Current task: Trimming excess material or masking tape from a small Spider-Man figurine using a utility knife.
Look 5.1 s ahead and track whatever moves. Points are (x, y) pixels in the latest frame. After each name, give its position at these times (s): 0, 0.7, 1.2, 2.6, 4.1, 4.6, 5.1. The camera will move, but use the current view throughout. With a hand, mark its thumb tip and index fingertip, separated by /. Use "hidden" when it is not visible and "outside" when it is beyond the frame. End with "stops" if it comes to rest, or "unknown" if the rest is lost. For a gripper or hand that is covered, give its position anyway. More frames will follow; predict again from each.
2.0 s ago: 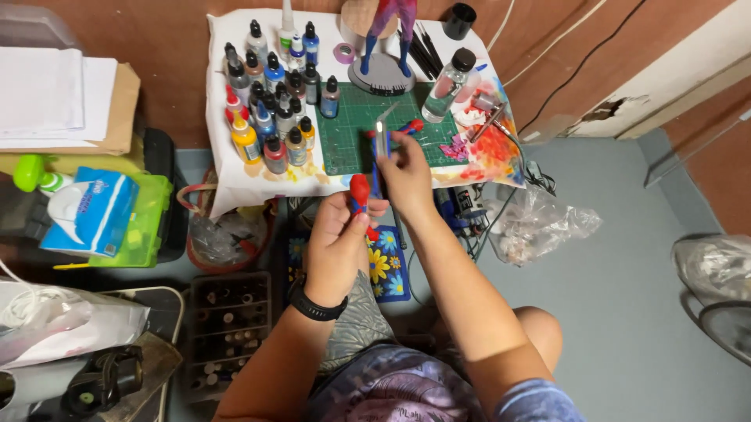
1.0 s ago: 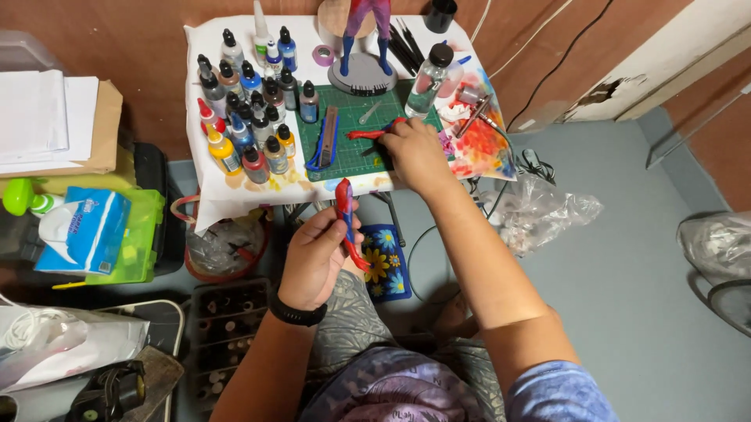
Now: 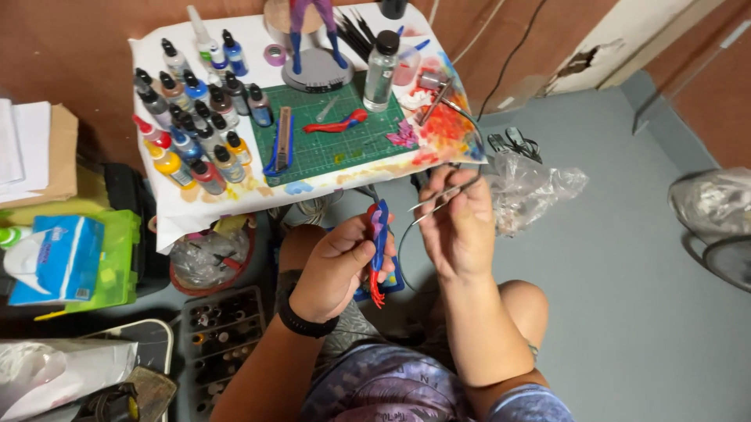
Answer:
red and blue figurine arm: (379, 249) (413, 271) (412, 270) (412, 261) (411, 259) (407, 248) (393, 237)
black tweezers: (446, 196) (488, 217) (484, 213) (454, 262) (436, 259) (437, 261) (456, 225)
pink masking tape scrap: (377, 219) (429, 242) (431, 240) hidden hidden hidden (433, 215)
left hand: (375, 245)/(389, 218) (411, 266)/(423, 243) (411, 265)/(422, 240) (414, 257)/(420, 234) (418, 257)/(419, 234) (413, 248)/(411, 224) (396, 233)/(391, 215)
right hand: (459, 194)/(454, 176) (489, 220)/(487, 207) (486, 213)/(482, 203) (436, 240)/(436, 232) (435, 241)/(444, 234) (430, 253)/(437, 245) (444, 217)/(443, 220)

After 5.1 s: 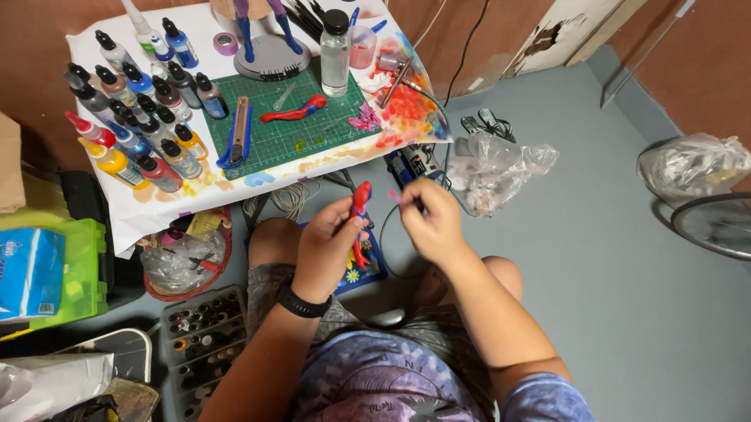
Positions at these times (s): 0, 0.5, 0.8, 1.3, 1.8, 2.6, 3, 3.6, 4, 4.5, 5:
red and blue figurine arm: (358, 222) (325, 219) (327, 224) (363, 245) (372, 247) (378, 250) (370, 240) (365, 227) (343, 212) (326, 210) (336, 208)
black tweezers: (418, 204) (363, 114) (375, 97) (435, 209) (428, 214) (429, 204) (424, 215) (404, 237) (391, 121) (371, 99) (397, 131)
pink masking tape scrap: hidden hidden (328, 206) (367, 224) (378, 227) (387, 236) (382, 199) (376, 154) (372, 129) hidden hidden
left hand: (360, 218)/(355, 200) (323, 213)/(318, 195) (323, 219)/(326, 199) (361, 237)/(371, 220) (371, 243)/(378, 220) (381, 245)/(386, 225) (369, 234)/(373, 213) (363, 228)/(359, 205) (341, 210)/(337, 194) (322, 202)/(333, 180) (330, 203)/(338, 185)
right hand: (406, 197)/(405, 200) (366, 122)/(374, 117) (375, 112)/(388, 106) (462, 199)/(428, 203) (445, 213)/(424, 210) (439, 191)/(422, 206) (416, 209)/(408, 210) (380, 227)/(379, 232) (381, 127)/(389, 131) (370, 116)/(378, 109) (379, 131)/(376, 120)

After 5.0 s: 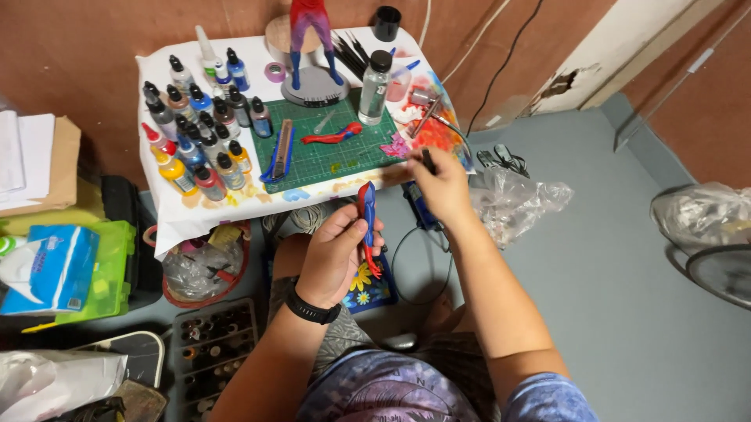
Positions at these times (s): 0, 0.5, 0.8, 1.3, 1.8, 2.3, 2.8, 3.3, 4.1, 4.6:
red and blue figurine arm: (368, 227) (407, 243) (419, 240) (434, 240) (436, 232) (421, 226) (415, 215) (410, 216) (308, 96) (303, 88)
black tweezers: (428, 162) (446, 209) (451, 217) (466, 211) (459, 203) (452, 196) (446, 189) (443, 191) (436, 267) (432, 261)
left hand: (364, 222)/(372, 206) (407, 237)/(409, 228) (417, 241)/(418, 224) (438, 271)/(435, 240) (440, 275)/(436, 236) (418, 237)/(423, 233) (417, 254)/(412, 212) (409, 226)/(412, 216) (326, 110)/(309, 96) (321, 106)/(310, 97)
right hand: (412, 161)/(410, 151) (425, 200)/(415, 196) (415, 224)/(418, 201) (460, 203)/(440, 194) (455, 206)/(441, 187) (436, 206)/(431, 186) (432, 187)/(423, 173) (425, 190)/(418, 174) (428, 266)/(423, 263) (424, 262)/(420, 265)

